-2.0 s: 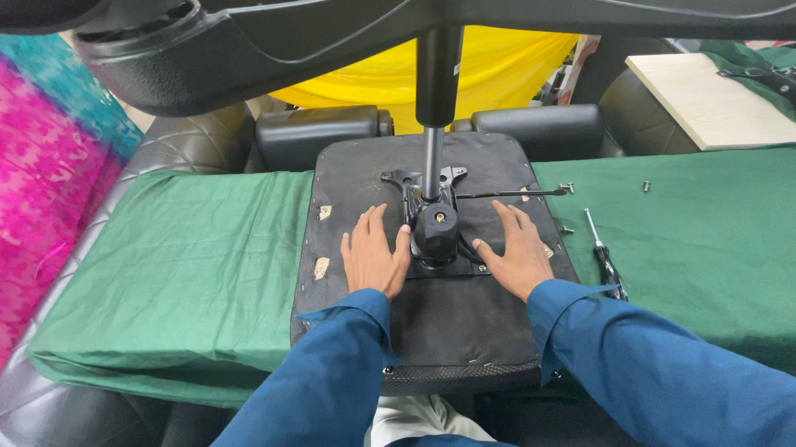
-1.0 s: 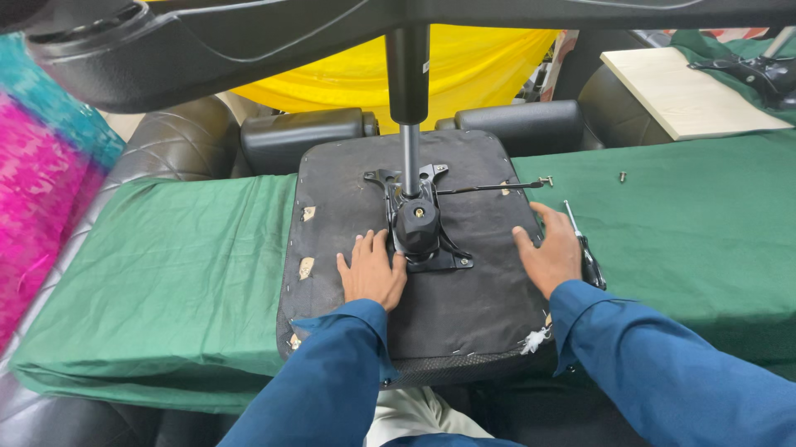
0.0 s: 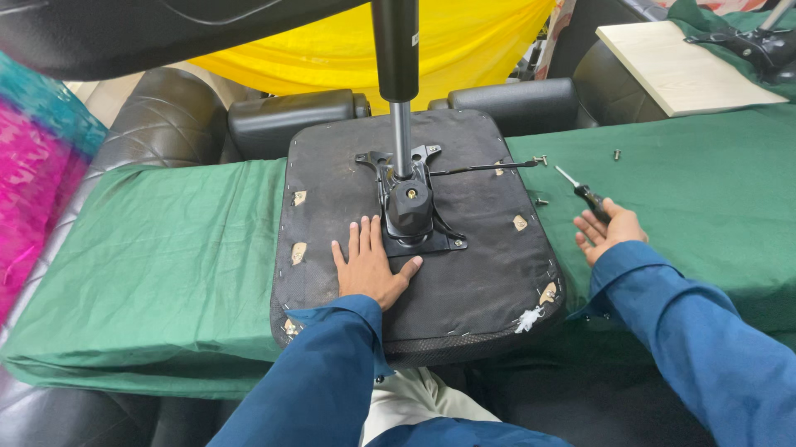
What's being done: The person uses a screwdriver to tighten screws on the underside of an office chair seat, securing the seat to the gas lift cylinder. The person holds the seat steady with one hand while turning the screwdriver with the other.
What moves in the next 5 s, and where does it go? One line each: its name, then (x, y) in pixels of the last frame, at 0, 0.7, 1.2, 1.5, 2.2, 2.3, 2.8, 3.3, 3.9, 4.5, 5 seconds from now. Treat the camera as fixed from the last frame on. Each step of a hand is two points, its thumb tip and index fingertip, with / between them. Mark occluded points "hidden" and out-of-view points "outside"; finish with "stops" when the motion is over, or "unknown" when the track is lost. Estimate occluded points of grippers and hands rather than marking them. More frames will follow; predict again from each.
black-handled screwdriver: (586, 195) (535, 158) (488, 111) (471, 105) (459, 104) (460, 105) (456, 103) (453, 97) (448, 92) stops
left hand: (418, 262)/(373, 218) (450, 207)/(408, 176) (449, 210)/(413, 185) (447, 209)/(415, 187) (445, 205)/(414, 184) stops
right hand: (610, 202)/(600, 208) (572, 126)/(580, 122) (501, 87)/(523, 65) (479, 94)/(495, 73) (465, 93)/(479, 73) (469, 93)/(483, 73) (461, 90)/(472, 71) (461, 77)/(463, 53) (453, 76)/(455, 52) (441, 71)/(446, 61) (446, 69)/(454, 60)

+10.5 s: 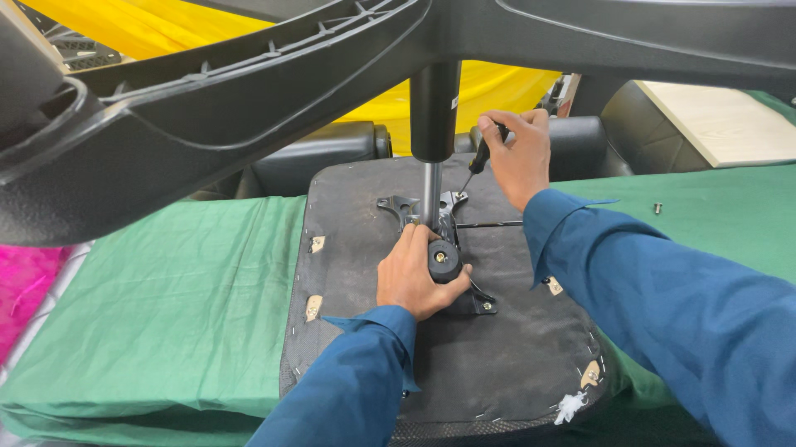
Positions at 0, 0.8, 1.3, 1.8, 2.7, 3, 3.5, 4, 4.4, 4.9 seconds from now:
right hand: (481, 120)/(486, 111) (491, 130)/(497, 108) (489, 136)/(498, 110) (477, 134)/(481, 116) (478, 133)/(485, 117) (477, 132)/(475, 116) (478, 133)/(480, 116) (476, 131)/(479, 116) (481, 131)/(488, 121) (484, 133)/(489, 119)

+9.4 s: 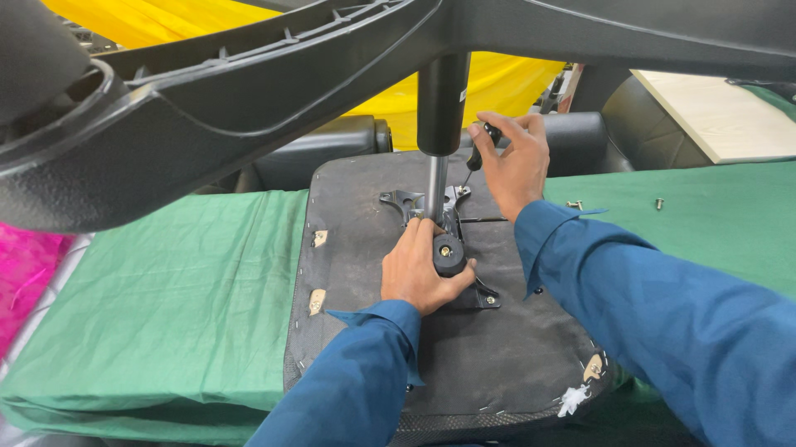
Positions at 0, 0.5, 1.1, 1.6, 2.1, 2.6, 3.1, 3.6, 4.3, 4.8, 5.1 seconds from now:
black-handled screwdriver: (476, 158) (475, 157) (484, 152) (481, 154) (483, 156) (483, 159) (517, 168) (527, 192) (509, 171) (497, 141) (493, 140)
right hand: (474, 130)/(481, 113) (472, 126)/(472, 118) (493, 122)/(494, 99) (487, 126)/(488, 110) (484, 129)/(491, 116) (488, 136)/(490, 123) (552, 156)/(556, 150) (573, 179)/(576, 174) (506, 160)/(528, 116) (500, 133)/(519, 92) (496, 132)/(513, 92)

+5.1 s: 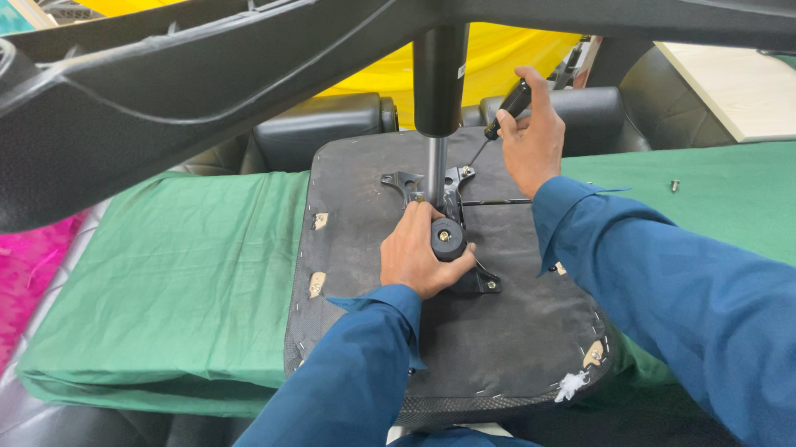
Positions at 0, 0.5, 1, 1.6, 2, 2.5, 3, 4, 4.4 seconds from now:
black-handled screwdriver: (498, 123) (495, 123) (482, 126) stops
right hand: (501, 114)/(519, 72) (500, 116)/(517, 74) (487, 101)/(493, 77) (487, 100)/(484, 82) (493, 104)/(487, 88) (497, 95)/(494, 82) (485, 94)/(491, 84) (495, 98)/(494, 79) (491, 97)/(492, 76)

